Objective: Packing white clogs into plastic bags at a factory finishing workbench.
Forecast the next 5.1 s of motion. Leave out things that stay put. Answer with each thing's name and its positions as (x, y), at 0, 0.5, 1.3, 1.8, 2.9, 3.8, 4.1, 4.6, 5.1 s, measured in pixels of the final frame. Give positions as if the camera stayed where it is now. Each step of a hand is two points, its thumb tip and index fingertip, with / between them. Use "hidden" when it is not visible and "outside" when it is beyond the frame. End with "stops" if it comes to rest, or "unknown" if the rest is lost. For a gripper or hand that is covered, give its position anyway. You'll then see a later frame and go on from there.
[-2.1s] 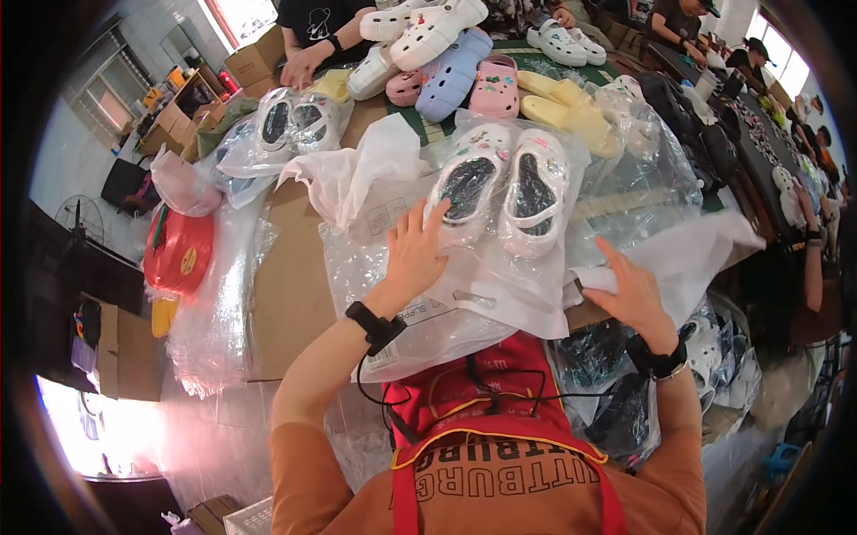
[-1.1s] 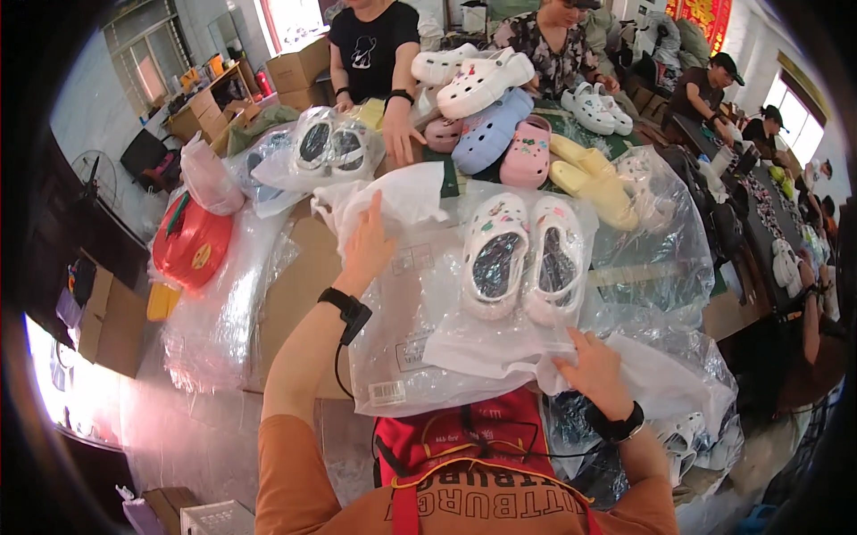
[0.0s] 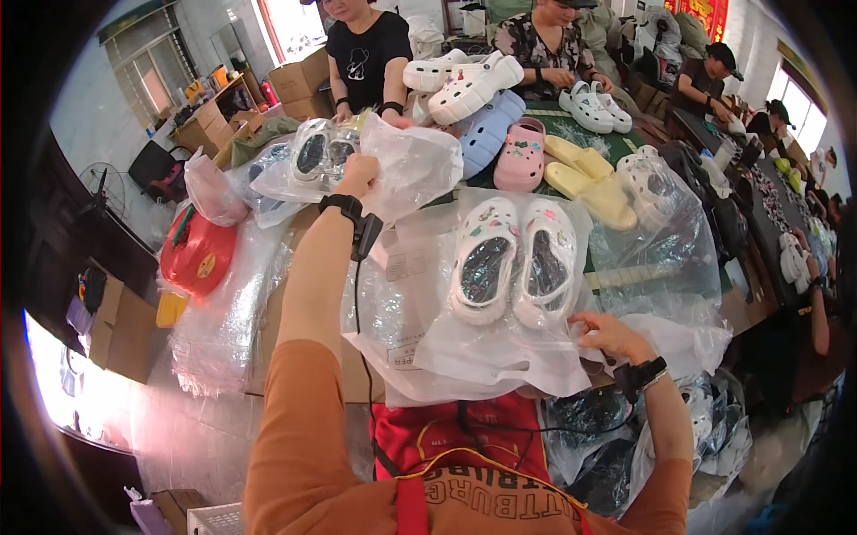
bagged pair of white clogs: (514, 274) (514, 274) (514, 274) (514, 274) (514, 274) (527, 272) (523, 273) (525, 261) (510, 255)
crumpled white shoe bag: (408, 167) (383, 182) (375, 93) stops
white shoe bag with clear front: (672, 342) (675, 342) (676, 348) (689, 344) (638, 399) (629, 397) (632, 394) (624, 399) (631, 392)
left hand: (372, 160)/(370, 162) (349, 161)/(351, 168) (461, 207)/(453, 188) (496, 291)/(500, 262) (483, 355)/(507, 321) (491, 295)/(480, 295) (491, 283)/(499, 296) (481, 268)/(498, 283) (452, 262)/(470, 268)
right hand: (578, 345)/(571, 322) (583, 342)/(579, 322) (581, 338)/(583, 307) (602, 325)/(604, 301) (653, 347)/(653, 327) (643, 337)/(649, 331) (645, 338)/(650, 330) (643, 337)/(651, 331) (646, 331)/(651, 323)

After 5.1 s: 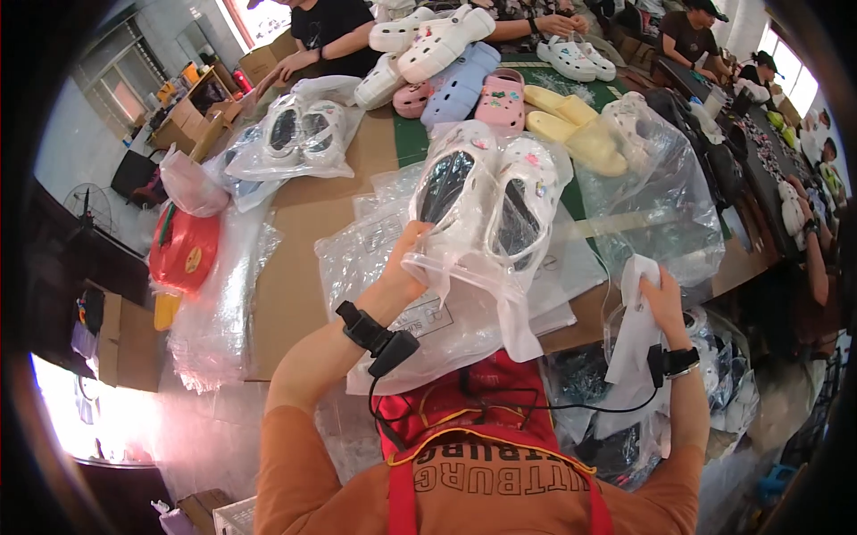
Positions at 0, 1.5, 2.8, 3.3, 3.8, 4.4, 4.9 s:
bagged pair of white clogs: (485, 209) (272, 134) stops
white shoe bag with clear front: (632, 345) (634, 362) hidden (720, 373) (761, 250) (689, 289) (649, 241)
large clear plastic bag: (653, 198) (653, 198) hidden (654, 304) (637, 309) (515, 260) (439, 253)
stack of printed frosted bags: (422, 294) (422, 294) (472, 249) (462, 271) stops
left hand: (427, 223)/(447, 228) (251, 162)/(266, 161) (464, 327)/(477, 280) (587, 306)/(596, 217) (451, 259)/(445, 195) (509, 282)/(522, 243) (326, 225)/(356, 222)

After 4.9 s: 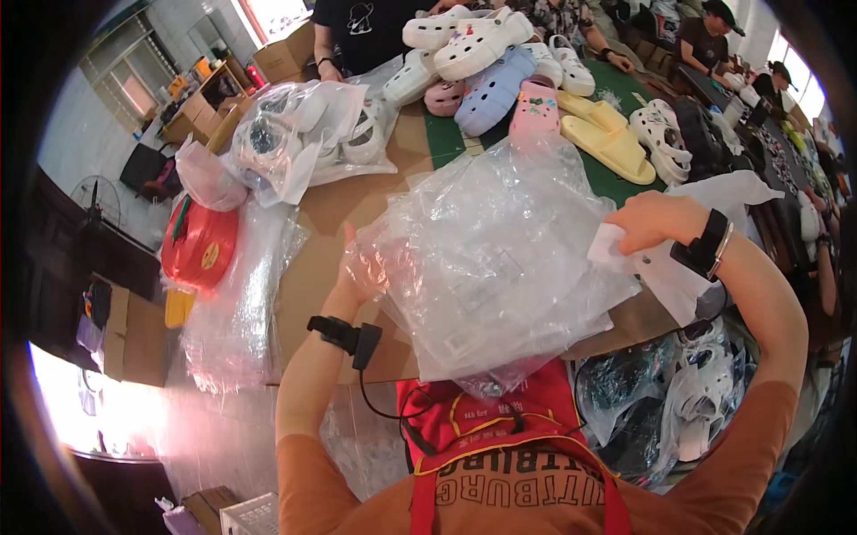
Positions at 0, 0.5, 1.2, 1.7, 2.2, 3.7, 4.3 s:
white shoe bag with clear front: (686, 247) (703, 207) (665, 257) (667, 253) (665, 261) (670, 264) (682, 283)
large clear plastic bag: (482, 254) (482, 244) (459, 253) (460, 256) (469, 253) (455, 257) (463, 244)
left hand: (362, 223)/(392, 220) (388, 234)/(384, 219) (403, 206)/(398, 195) (431, 194)/(426, 186) (447, 186)/(441, 154) (426, 211)/(414, 171) (447, 178)/(456, 146)
right hand: (629, 251)/(619, 236) (649, 190)/(618, 153) (598, 309)/(559, 297) (599, 310)/(560, 297) (595, 303)/(570, 259) (584, 312)/(562, 292) (613, 324)/(586, 303)

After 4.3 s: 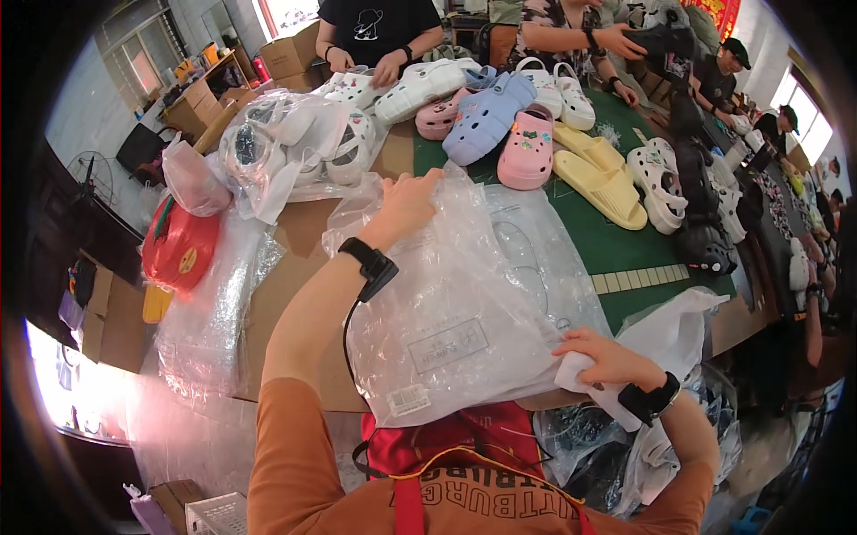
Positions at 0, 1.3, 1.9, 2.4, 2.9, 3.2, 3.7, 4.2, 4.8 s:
white shoe bag with clear front: (659, 341) (679, 343) (619, 136) (531, 201) (556, 191) (438, 245) (419, 240) (419, 199) (456, 254)
large clear plastic bag: (435, 281) (476, 283) (476, 283) hidden hidden hidden hidden hidden hidden
left hand: (428, 209)/(441, 176) (513, 292)/(510, 248) (513, 276)/(517, 224) (468, 296)/(433, 207) (429, 230)/(433, 177) (417, 287)/(451, 260) (383, 302)/(384, 278) (373, 242)/(370, 224) (379, 317)/(406, 302)
right hand: (582, 377)/(557, 352) (709, 299)/(703, 273) (686, 111)/(686, 75) (559, 223)/(545, 208) (514, 338)/(522, 289) (535, 318)/(526, 294) (501, 316)/(490, 293) (546, 270)/(527, 256) (543, 338)/(522, 319)

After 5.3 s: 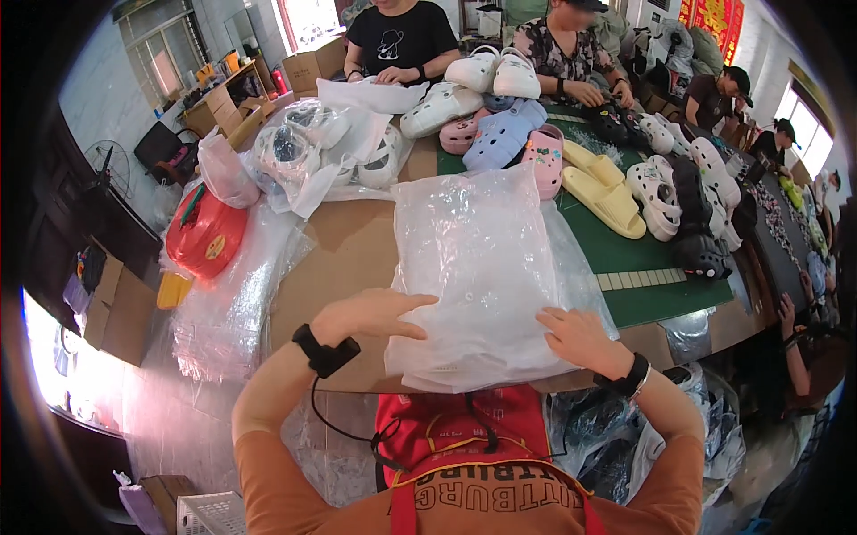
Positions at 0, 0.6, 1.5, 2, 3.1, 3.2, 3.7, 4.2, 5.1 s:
white shoe bag with clear front: (475, 274) (488, 296) stops
white clog with blue charm: (473, 70) (473, 70) (465, 77) (442, 51) (230, 296) (258, 315) (344, 348) (345, 352) (358, 353)
white clog with colorful charms: (516, 75) (516, 75) (516, 75) (510, 68) (371, 268) (386, 264) stops
left hand: (417, 322)/(433, 291) (470, 65)/(450, 64) (457, 76)/(425, 91) (412, 61)/(414, 60) (214, 355)/(221, 329) (241, 375)/(245, 349) (299, 383)/(292, 366) (289, 304)/(293, 300) (306, 307)/(309, 304)
right hand: (552, 333)/(545, 320) (546, 370)/(536, 349) (558, 379)/(558, 368) (561, 370)/(551, 355) (565, 352)/(555, 337) (566, 354)/(557, 339) (564, 351)/(558, 336) (567, 351)/(560, 337) (576, 350)/(572, 333)

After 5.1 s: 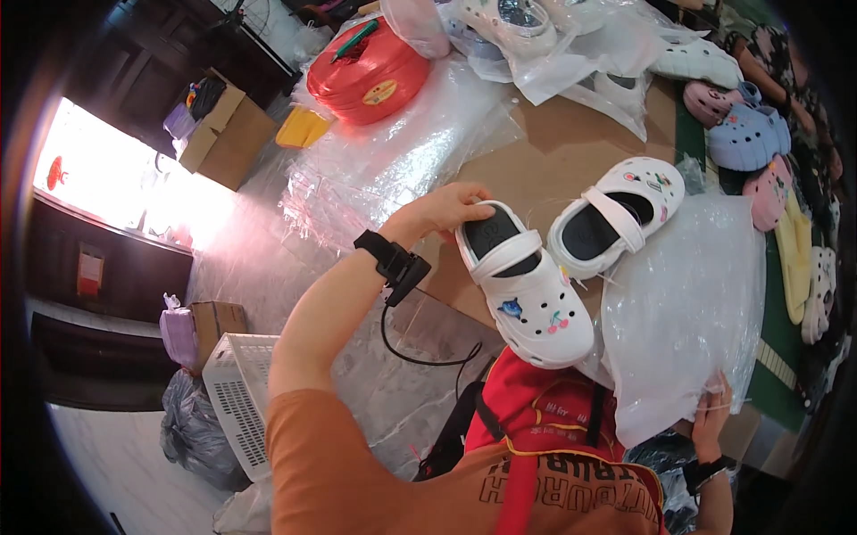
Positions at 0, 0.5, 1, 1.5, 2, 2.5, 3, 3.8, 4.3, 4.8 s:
white clog with blue charm: (525, 286) (522, 288) (525, 292) (523, 291) (522, 295) (548, 321) (627, 280) (682, 286) (681, 286) (683, 279)
left hand: (494, 211)/(493, 205) (494, 211)/(493, 211) (481, 235)/(486, 220) (492, 231)/(497, 221) (499, 233)/(497, 217) (479, 299)/(484, 287) (538, 313)/(555, 288) (600, 346)/(637, 314) (592, 334)/(631, 318) (619, 327)/(637, 311)
right hand: (706, 396)/(712, 378) (706, 402)/(711, 380) (706, 403)/(714, 380) (707, 405)/(711, 386) (700, 406)/(710, 388) (705, 402)/(710, 384) (708, 396)/(717, 377) (697, 411)/(704, 392) (656, 381)/(665, 348) (660, 375)/(666, 347)

